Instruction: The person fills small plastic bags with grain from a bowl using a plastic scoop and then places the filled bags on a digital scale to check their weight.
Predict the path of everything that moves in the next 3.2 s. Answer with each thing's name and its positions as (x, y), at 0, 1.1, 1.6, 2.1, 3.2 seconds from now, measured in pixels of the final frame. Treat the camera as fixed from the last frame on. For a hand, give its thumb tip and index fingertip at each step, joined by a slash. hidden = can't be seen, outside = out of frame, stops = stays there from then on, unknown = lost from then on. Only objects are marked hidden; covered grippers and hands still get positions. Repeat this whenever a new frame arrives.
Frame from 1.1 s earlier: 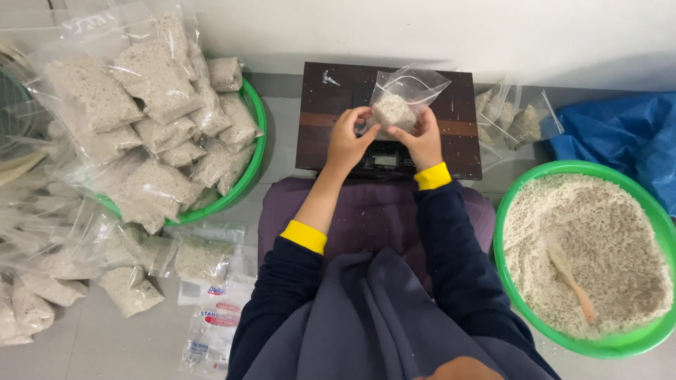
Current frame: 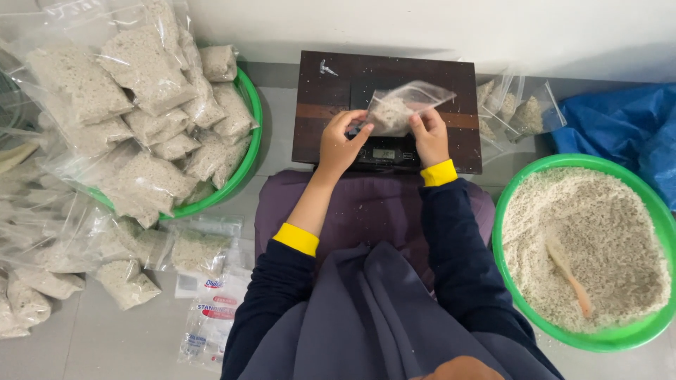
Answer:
left hand: (373, 125)/(368, 113) (365, 127)/(365, 112) (367, 128)/(365, 114) (368, 118)/(354, 101) (375, 121)/(366, 102)

